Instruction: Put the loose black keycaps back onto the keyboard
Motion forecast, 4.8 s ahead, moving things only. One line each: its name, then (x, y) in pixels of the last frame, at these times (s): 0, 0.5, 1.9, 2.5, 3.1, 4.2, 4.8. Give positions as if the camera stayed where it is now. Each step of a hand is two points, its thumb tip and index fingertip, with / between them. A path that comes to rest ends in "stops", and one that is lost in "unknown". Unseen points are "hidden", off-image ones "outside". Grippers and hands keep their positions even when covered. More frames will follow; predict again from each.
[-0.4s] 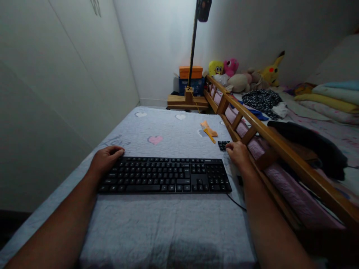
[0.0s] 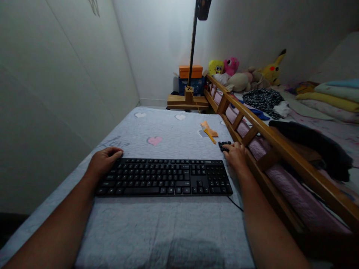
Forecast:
black keycap: (222, 149) (222, 149) (221, 150) (225, 149) (213, 174) (209, 176) (209, 177)
right hand: (225, 151)/(222, 146) (224, 151)/(222, 147) (223, 151)/(222, 151) (227, 148)/(226, 148) (215, 174)/(212, 174) (212, 176)/(208, 178) (211, 176)/(207, 178)

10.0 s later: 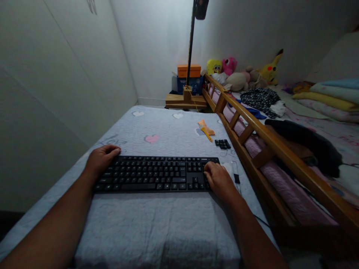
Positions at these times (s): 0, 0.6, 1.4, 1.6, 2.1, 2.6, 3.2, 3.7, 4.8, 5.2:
black keycap: (222, 147) (222, 147) (222, 147) (222, 147) (221, 147) (221, 148) (217, 150) (212, 172) (209, 172) (209, 171)
right hand: (207, 172)/(205, 173) (208, 172)/(206, 174) (225, 149)/(222, 145) (224, 148)/(221, 146) (223, 148)/(220, 149) (223, 150)/(221, 147) (219, 151)/(217, 149) (216, 175)/(212, 173) (212, 174)/(210, 175) (212, 174)/(210, 175)

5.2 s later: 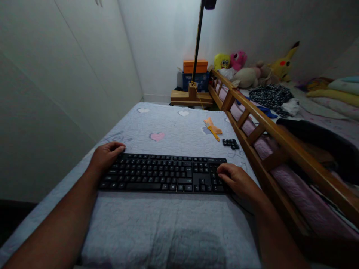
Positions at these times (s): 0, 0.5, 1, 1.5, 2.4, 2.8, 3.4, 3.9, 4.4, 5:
right hand: (220, 175)/(218, 177) (218, 175)/(217, 176) (219, 174)/(217, 177) (217, 174)/(219, 177) (219, 174)/(220, 176) (219, 174)/(219, 177) (220, 177)/(218, 175) (220, 176)/(217, 176) (220, 176)/(218, 176) (228, 162)/(225, 163)

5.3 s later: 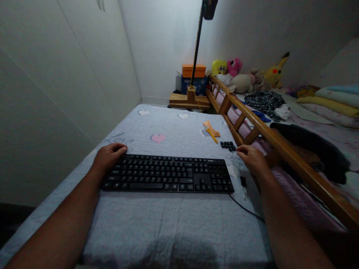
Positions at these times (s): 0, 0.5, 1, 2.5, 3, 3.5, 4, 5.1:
black keycap: (231, 149) (231, 149) (231, 150) (232, 150) (224, 171) (223, 174) stops
right hand: (237, 152)/(235, 152) (234, 151)/(231, 147) (233, 150)/(230, 150) (232, 149)/(232, 149) (225, 171)/(222, 172) (224, 175)/(220, 175) stops

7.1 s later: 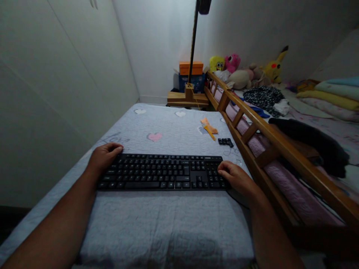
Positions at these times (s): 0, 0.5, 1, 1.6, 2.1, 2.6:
right hand: (219, 172)/(219, 174) (219, 172)/(219, 174) (219, 172)/(218, 174) (217, 173)/(219, 173) (218, 172)/(219, 174) (223, 163)/(223, 165)

